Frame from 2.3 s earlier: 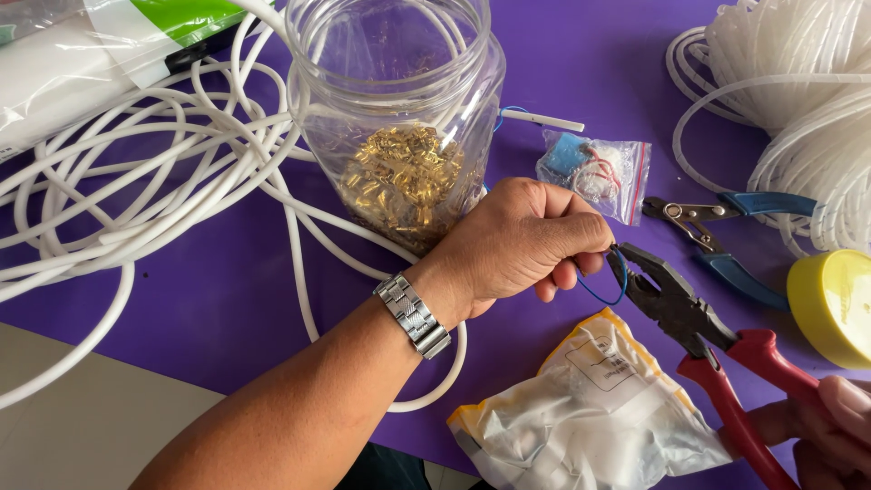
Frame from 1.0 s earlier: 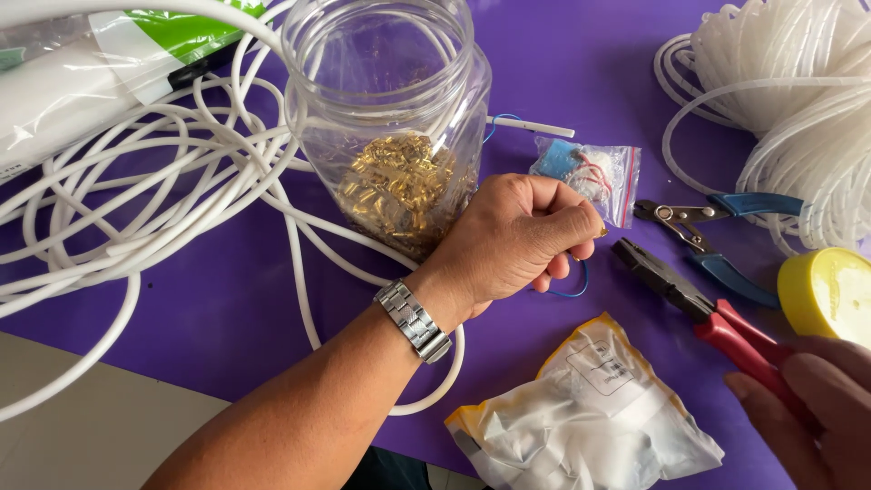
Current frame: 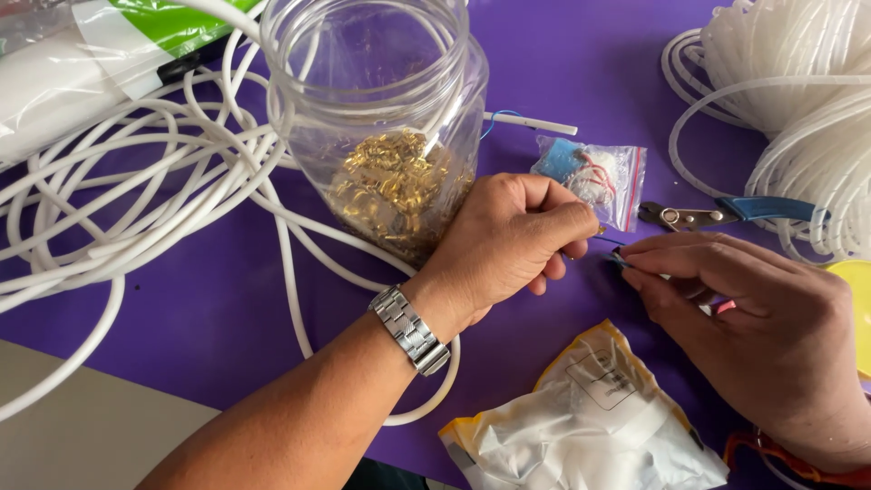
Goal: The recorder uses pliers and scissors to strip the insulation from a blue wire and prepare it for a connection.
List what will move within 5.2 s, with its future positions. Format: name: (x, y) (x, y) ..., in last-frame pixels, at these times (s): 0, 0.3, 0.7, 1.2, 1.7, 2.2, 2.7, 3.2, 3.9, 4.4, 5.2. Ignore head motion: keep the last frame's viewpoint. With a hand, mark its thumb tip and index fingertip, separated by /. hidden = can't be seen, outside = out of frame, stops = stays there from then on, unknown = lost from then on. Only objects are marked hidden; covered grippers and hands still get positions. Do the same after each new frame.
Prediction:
red-handled pliers: (701, 302) (701, 302) (701, 302) (701, 302) (701, 302) (701, 302) (701, 302) (763, 321) (711, 334) (696, 322) (695, 322)
right hand: (637, 283)/(637, 256) (644, 265)/(658, 242) (629, 266)/(651, 247) (627, 269)/(645, 252) (621, 268)/(634, 257) (729, 366)/(756, 307) (746, 405)/(769, 378) (831, 448)/(825, 391) (820, 411)/(842, 430) (846, 453)/(766, 372) (841, 458)/(816, 392)

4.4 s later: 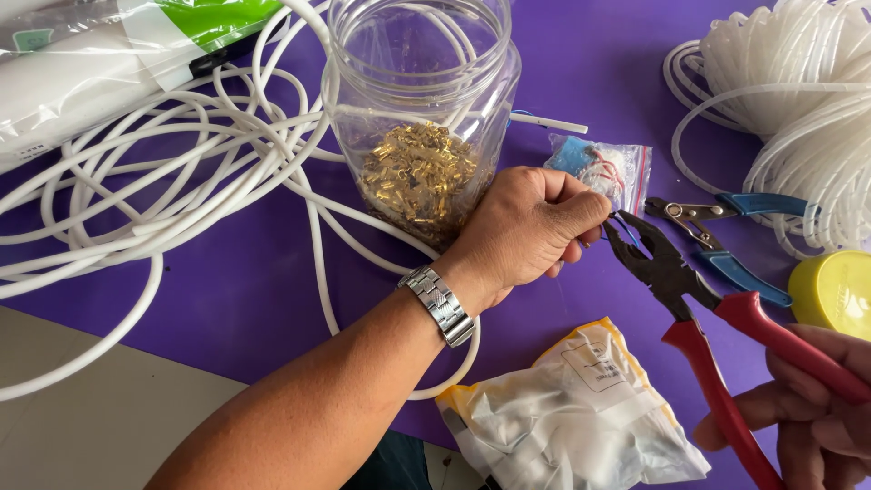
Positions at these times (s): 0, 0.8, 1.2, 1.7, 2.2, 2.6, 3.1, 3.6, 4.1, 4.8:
short blue wire with brass terminal: (623, 227) (619, 236) (620, 240) (623, 244) (619, 239) (620, 239) (622, 239) (623, 243) (620, 247) hidden
right hand: (829, 429)/(758, 359) (826, 439)/(804, 379) (812, 431)/(794, 388) (816, 437)/(753, 377) (807, 441)/(743, 374) (796, 433)/(755, 372) (816, 436)/(759, 374) (802, 431)/(745, 374) (818, 446)/(799, 394) (800, 441)/(773, 389)

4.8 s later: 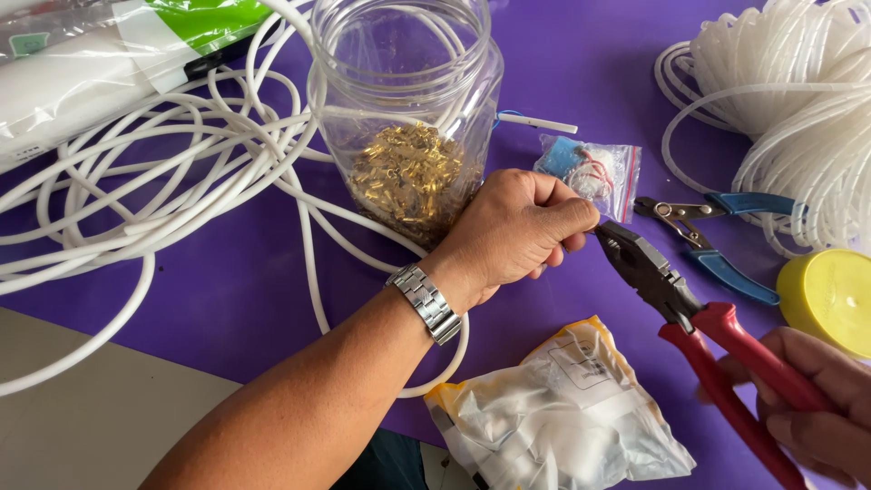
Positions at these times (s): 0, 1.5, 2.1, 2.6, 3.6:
red-handled pliers: (687, 310) (715, 318) (693, 305) (699, 303) (701, 310)
short blue wire with brass terminal: hidden (636, 211) (619, 214) (617, 224) (624, 236)
left hand: (596, 209)/(584, 231) (608, 194)/(607, 210) (606, 201)/(608, 213) (604, 210)/(608, 220) (607, 215)/(615, 224)
right hand: (797, 440)/(769, 388) (803, 367)/(762, 367) (791, 344)/(768, 380) (769, 338)/(742, 362) (792, 343)/(786, 389)

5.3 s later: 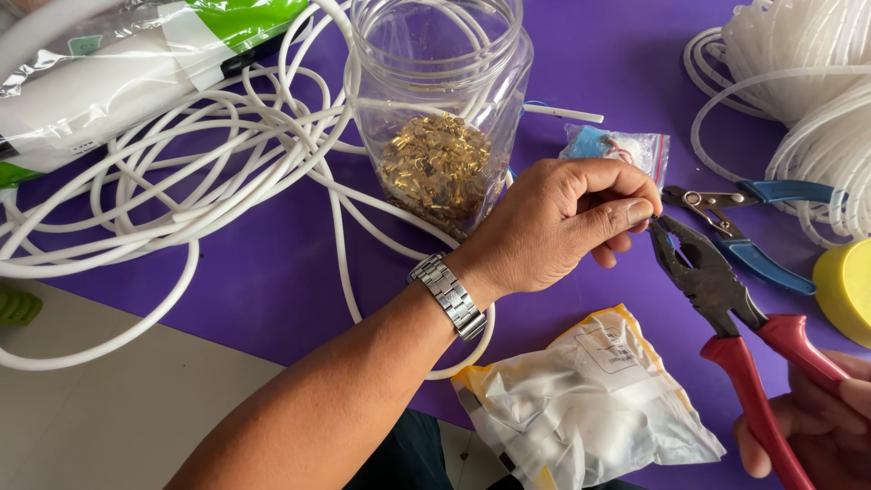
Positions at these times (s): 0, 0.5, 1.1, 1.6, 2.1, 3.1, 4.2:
red-handled pliers: hidden hidden (782, 327) (782, 300) (772, 296) (749, 296) (769, 308)
short blue wire with brass terminal: (655, 222) (663, 226) (662, 222) (660, 225) (654, 234) (650, 252) (661, 265)
left hand: (647, 208)/(658, 209) (653, 215)/(664, 220) (646, 194)/(639, 206) (641, 194)/(635, 208) (641, 195)/(631, 213) (639, 199)/(632, 220) (651, 217)/(644, 229)

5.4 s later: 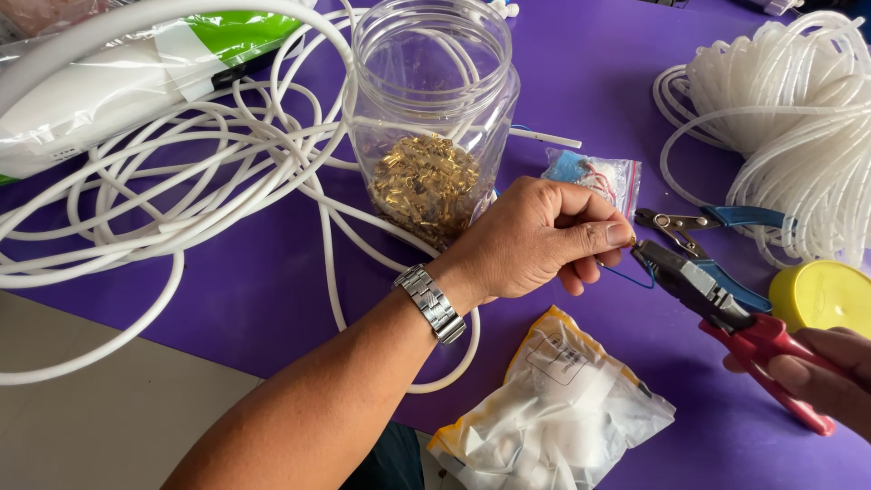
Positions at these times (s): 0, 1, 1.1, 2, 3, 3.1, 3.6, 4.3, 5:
short blue wire with brass terminal: (640, 279) (633, 290) (633, 290) (632, 284) (621, 295) (621, 294) (624, 286) stops
left hand: (622, 231)/(626, 239) (624, 238)/(617, 255) (624, 238)/(616, 257) (619, 232)/(607, 253) (618, 238)/(600, 259) (618, 237)/(600, 258) (616, 234)/(602, 253) (615, 232)/(598, 254) (611, 232)/(593, 254)
right hand: (772, 357)/(758, 358) (789, 351)/(753, 350) (791, 350)/(753, 352) (802, 348)/(766, 368) (784, 347)/(759, 373) (791, 350)/(756, 373) (791, 343)/(747, 364) (788, 342)/(755, 363) (779, 337)/(753, 368)

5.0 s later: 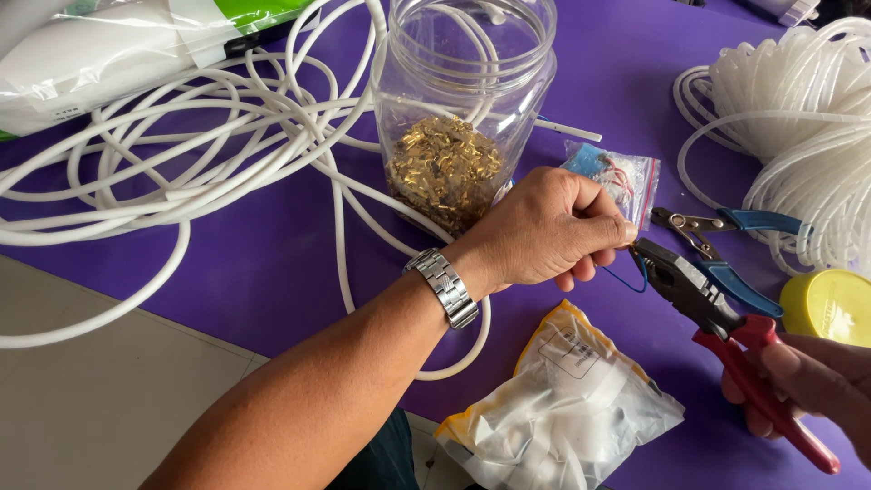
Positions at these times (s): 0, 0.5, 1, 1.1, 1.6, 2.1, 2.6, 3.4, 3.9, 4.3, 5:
red-handled pliers: (725, 323) (731, 325) (739, 328) (741, 329) (734, 304) (748, 309) (735, 293) (724, 292) (713, 280) (711, 291) (710, 295)
short blue wire with brass terminal: (637, 284) (643, 277) (658, 238) (664, 236) (671, 231) (676, 207) (680, 197) (675, 196) (669, 188) (675, 196) (663, 200)
left hand: (634, 227)/(612, 249) (635, 222)/(617, 242) (636, 198)/(629, 216) (639, 195)/(632, 215) (640, 217)/(624, 238) (636, 210)/(630, 233) (635, 201)/(634, 229) (636, 203)/(635, 229) (633, 186)/(630, 220) (640, 200)/(632, 222) (641, 211)/(631, 230)

